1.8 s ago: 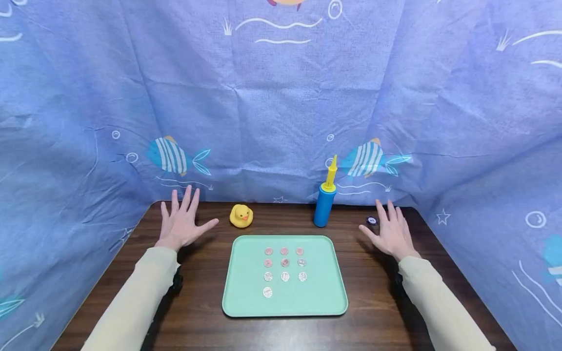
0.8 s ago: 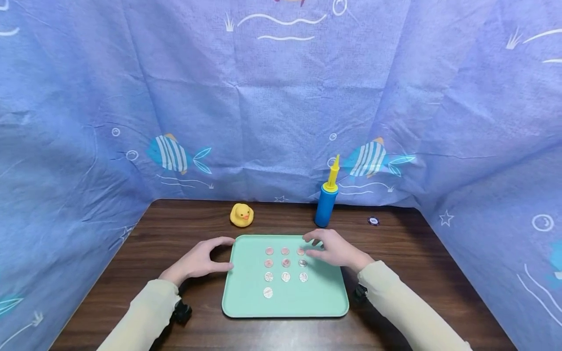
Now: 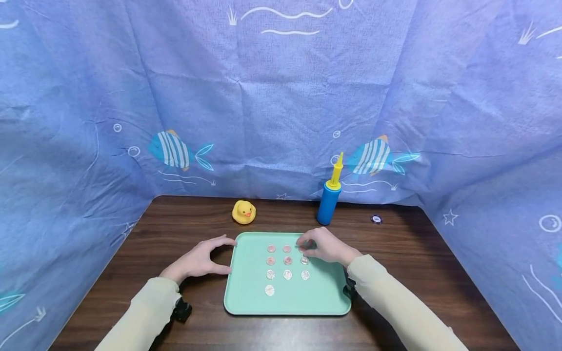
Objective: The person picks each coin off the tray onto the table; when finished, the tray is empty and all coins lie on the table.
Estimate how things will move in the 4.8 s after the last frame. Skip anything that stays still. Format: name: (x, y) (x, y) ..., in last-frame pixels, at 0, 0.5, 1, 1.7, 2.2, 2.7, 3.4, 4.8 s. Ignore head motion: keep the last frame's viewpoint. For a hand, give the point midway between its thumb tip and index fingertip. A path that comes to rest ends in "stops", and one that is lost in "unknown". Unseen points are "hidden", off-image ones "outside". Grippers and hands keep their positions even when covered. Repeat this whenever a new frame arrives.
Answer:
copper coin: (302, 249) (302, 249) (307, 250) (320, 250) (342, 248) (347, 250) (345, 250) hidden
right hand: (299, 252) (300, 251) (305, 254) (318, 252) (342, 249) (348, 251) (346, 249) (292, 249)

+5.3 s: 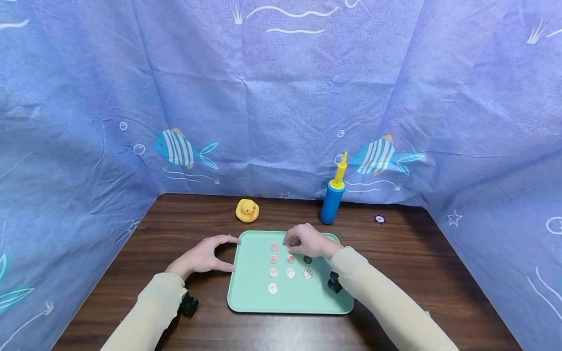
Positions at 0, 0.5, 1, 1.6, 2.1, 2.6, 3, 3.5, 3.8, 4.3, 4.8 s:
copper coin: (289, 248) (289, 248) (292, 246) (301, 248) (325, 243) (345, 242) (357, 242) (360, 248) stops
right hand: (286, 249) (287, 250) (289, 249) (300, 250) (324, 244) (345, 244) (357, 244) (360, 250) stops

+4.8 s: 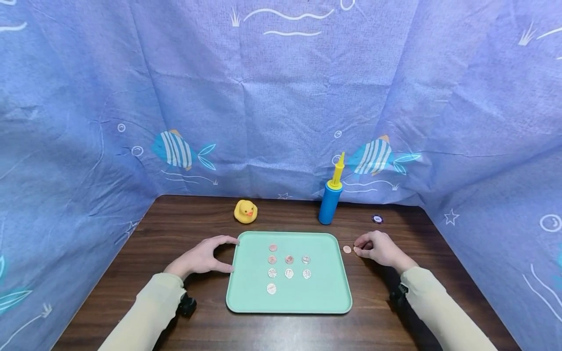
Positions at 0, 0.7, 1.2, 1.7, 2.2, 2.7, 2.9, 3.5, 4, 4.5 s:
right hand: (357, 252) (339, 245) (307, 243) (287, 244) (272, 247) (269, 250) (270, 251) (270, 252) (271, 252) (280, 247)

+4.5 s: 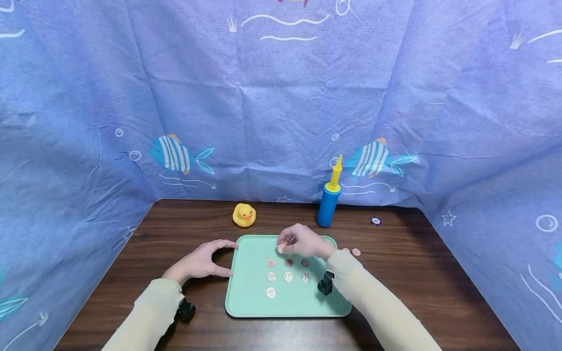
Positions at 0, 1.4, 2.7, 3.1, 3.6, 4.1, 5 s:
copper coin: (281, 248) (352, 243) (367, 251) stops
right hand: (279, 250) (351, 246) (368, 256) (367, 255) (367, 256) (366, 255) (314, 259)

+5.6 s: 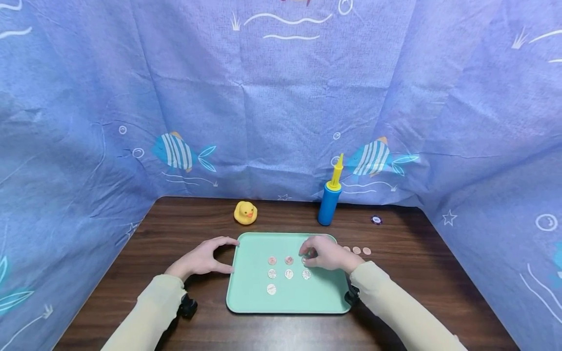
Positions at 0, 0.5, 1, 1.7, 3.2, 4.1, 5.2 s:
silver coin: (305, 260) (304, 261) (304, 261) (303, 262) (310, 261) (343, 252) (350, 262)
right hand: (303, 261) (304, 263) (304, 264) (304, 265) (308, 263) (342, 255) (352, 263)

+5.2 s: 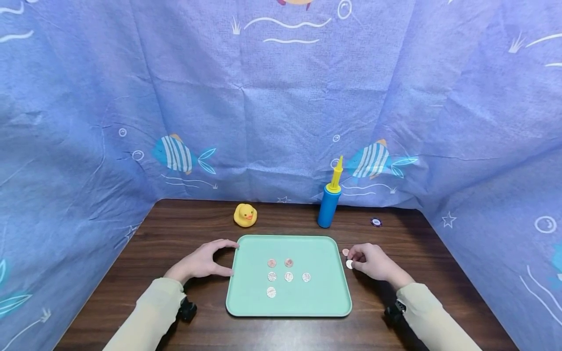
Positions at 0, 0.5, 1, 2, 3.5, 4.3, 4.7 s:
right hand: (352, 265) (351, 268) (350, 266) (340, 253) (284, 264) stops

